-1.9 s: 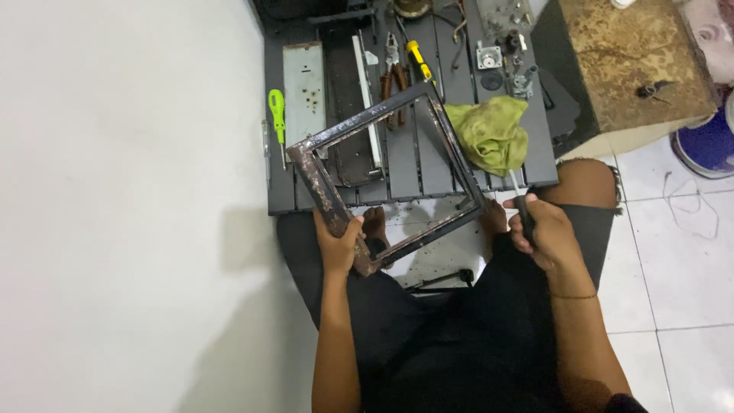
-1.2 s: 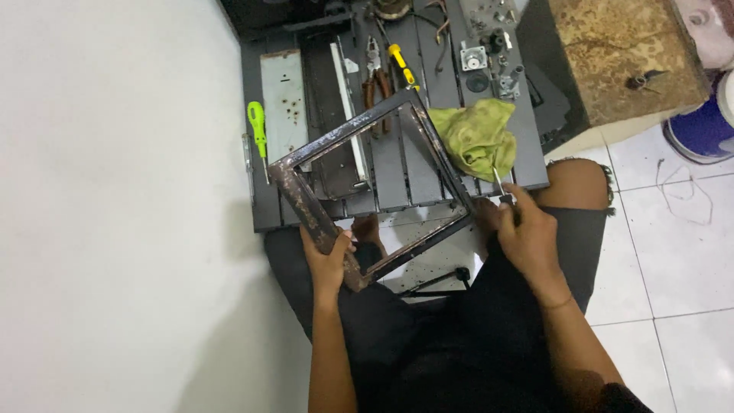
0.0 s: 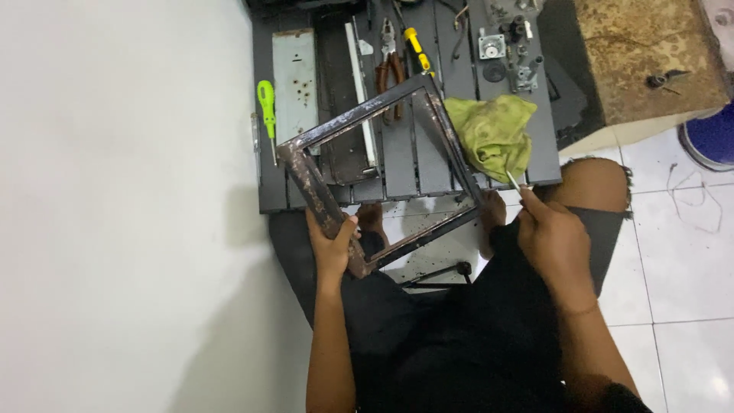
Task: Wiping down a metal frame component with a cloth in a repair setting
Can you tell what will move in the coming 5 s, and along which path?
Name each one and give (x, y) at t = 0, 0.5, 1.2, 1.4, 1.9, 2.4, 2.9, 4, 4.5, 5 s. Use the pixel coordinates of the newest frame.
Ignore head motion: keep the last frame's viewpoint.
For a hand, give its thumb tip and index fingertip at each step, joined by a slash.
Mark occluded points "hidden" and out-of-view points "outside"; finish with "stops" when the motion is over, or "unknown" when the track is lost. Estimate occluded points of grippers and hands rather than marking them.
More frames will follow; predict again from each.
black-handled screwdriver: (525, 198) (518, 208) (532, 200) (530, 204) (514, 225) (486, 217) (463, 176) (461, 173) (458, 168) (454, 165)
right hand: (524, 214)/(522, 190) (527, 211)/(513, 210) (523, 213)/(526, 190) (527, 221)/(524, 194) (508, 234)/(507, 216) (486, 230)/(478, 205) (468, 190)/(456, 162) (463, 187)/(455, 163) (460, 183)/(452, 157) (455, 182)/(449, 156)

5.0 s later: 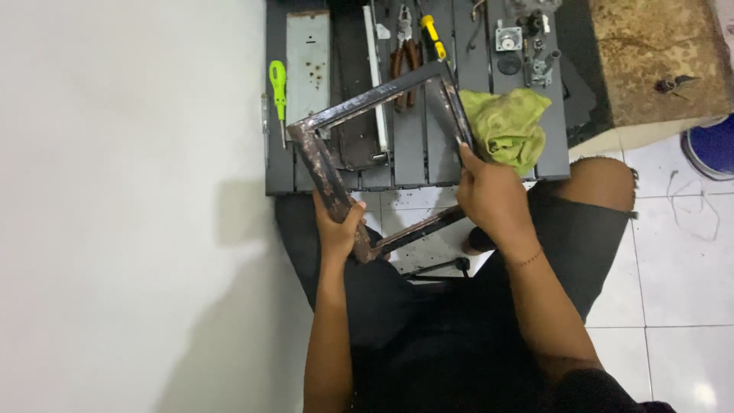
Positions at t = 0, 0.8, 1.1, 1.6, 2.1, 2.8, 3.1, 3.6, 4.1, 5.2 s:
black-handled screwdriver: (468, 156) (471, 150) (455, 113) (449, 106) (473, 168) (458, 123) (486, 164) (476, 170) (470, 160) (467, 155)
right hand: (468, 173)/(463, 147) (470, 166)/(465, 140) (454, 125)/(447, 101) (446, 119)/(438, 98) (472, 186)/(467, 160) (456, 141)/(453, 120) (482, 175)/(478, 146) (476, 178)/(468, 156) (468, 172)/(465, 150) (464, 164)/(461, 142)

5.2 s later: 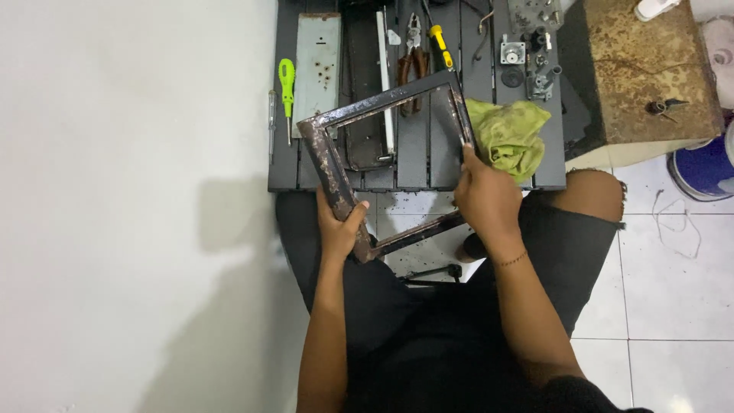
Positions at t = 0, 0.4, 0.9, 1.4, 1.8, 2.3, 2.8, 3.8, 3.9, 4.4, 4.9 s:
black-handled screwdriver: (471, 161) (469, 147) (474, 162) (475, 159) (470, 151) (464, 129) (529, 179) (516, 216) (522, 215) (526, 221) (531, 210)
right hand: (468, 169)/(465, 147) (464, 153)/(461, 136) (471, 170)/(469, 151) (472, 171)/(470, 150) (470, 161)/(466, 141) (459, 134)/(459, 118) (526, 192)/(525, 163) (529, 215)/(509, 209) (532, 212)/(512, 206) (527, 220)/(521, 205) (525, 221)/(528, 195)

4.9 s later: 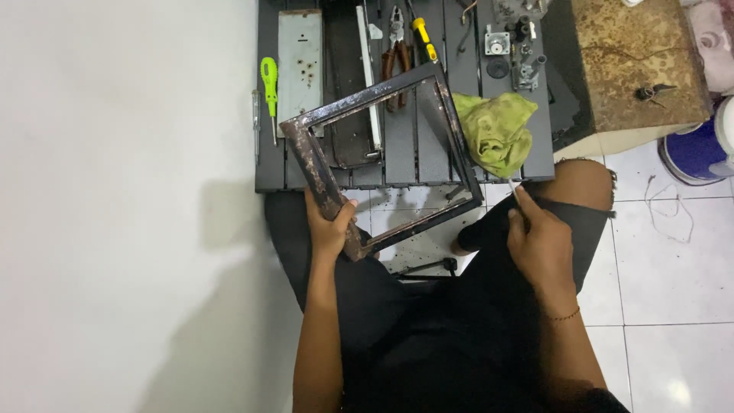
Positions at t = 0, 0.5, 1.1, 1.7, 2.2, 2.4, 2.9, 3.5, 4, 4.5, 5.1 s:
black-handled screwdriver: (520, 203) (475, 200) (456, 142) (455, 137) (454, 132) (481, 178) (457, 130) (464, 153) (490, 139) (520, 191) (508, 202)
right hand: (514, 214)/(517, 188) (475, 210)/(470, 188) (458, 153)/(453, 128) (455, 149)/(452, 126) (453, 148)/(449, 122) (478, 193)/(474, 166) (457, 140)/(452, 114) (465, 167)/(459, 143) (490, 154)/(488, 125) (519, 201)/(515, 180) (514, 197)/(499, 193)

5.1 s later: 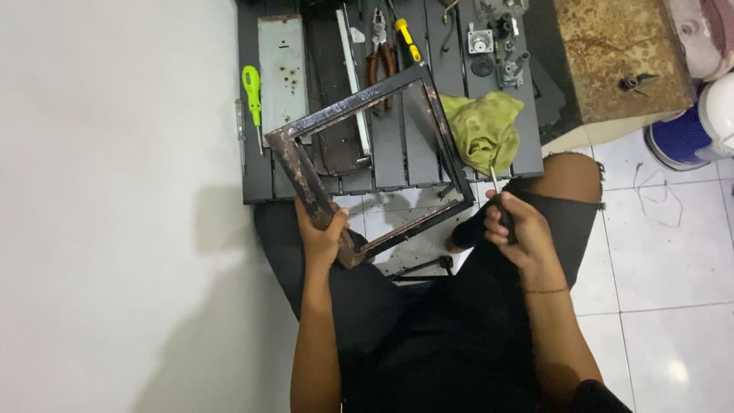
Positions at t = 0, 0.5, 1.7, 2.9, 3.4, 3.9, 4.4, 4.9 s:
black-handled screwdriver: (499, 200) (499, 201) (481, 200) (490, 199) (487, 193) (456, 112) (444, 86) (463, 137)
left hand: (343, 213)/(309, 178) (342, 213)/(307, 179) (345, 210)/(308, 178) (343, 208)/(315, 180) (343, 209)/(314, 177) (345, 209)/(315, 179) (343, 206)/(322, 187) (343, 206)/(315, 183)
right hand: (504, 194)/(490, 191) (510, 197)/(495, 191) (482, 205)/(473, 183) (492, 204)/(479, 187) (489, 198)/(478, 180) (454, 122)/(446, 100) (448, 92)/(439, 74) (468, 145)/(455, 134)

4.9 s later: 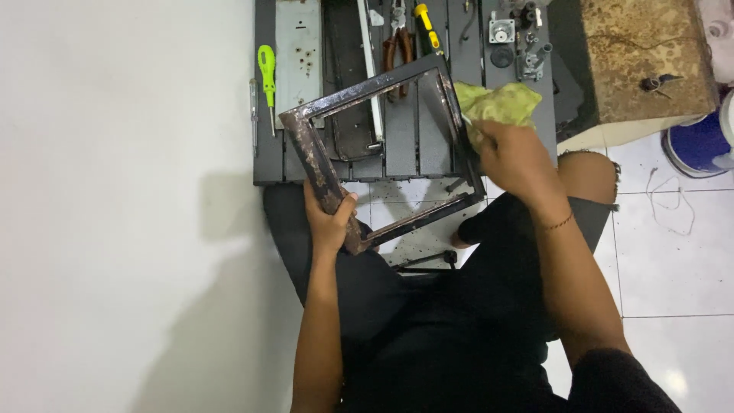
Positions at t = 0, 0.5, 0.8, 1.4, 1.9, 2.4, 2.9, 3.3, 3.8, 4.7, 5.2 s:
black-handled screwdriver: (482, 134) (493, 178) (501, 161) (484, 119) (502, 106) (503, 116) (488, 121) (481, 147) (487, 162) (494, 174) (498, 163)
stained green cloth: (501, 118) (501, 118) (501, 118) (509, 89) (509, 87) (500, 97) (505, 109) stops
right hand: (486, 142)/(473, 130) (495, 187)/(485, 170) (503, 168)/(493, 150) (485, 133)/(476, 107) (483, 113)/(510, 79) (492, 125)/(503, 132) (488, 129)/(484, 108) (482, 153)/(479, 134) (481, 166)/(478, 146) (490, 180)/(484, 163) (493, 169)/(489, 158)

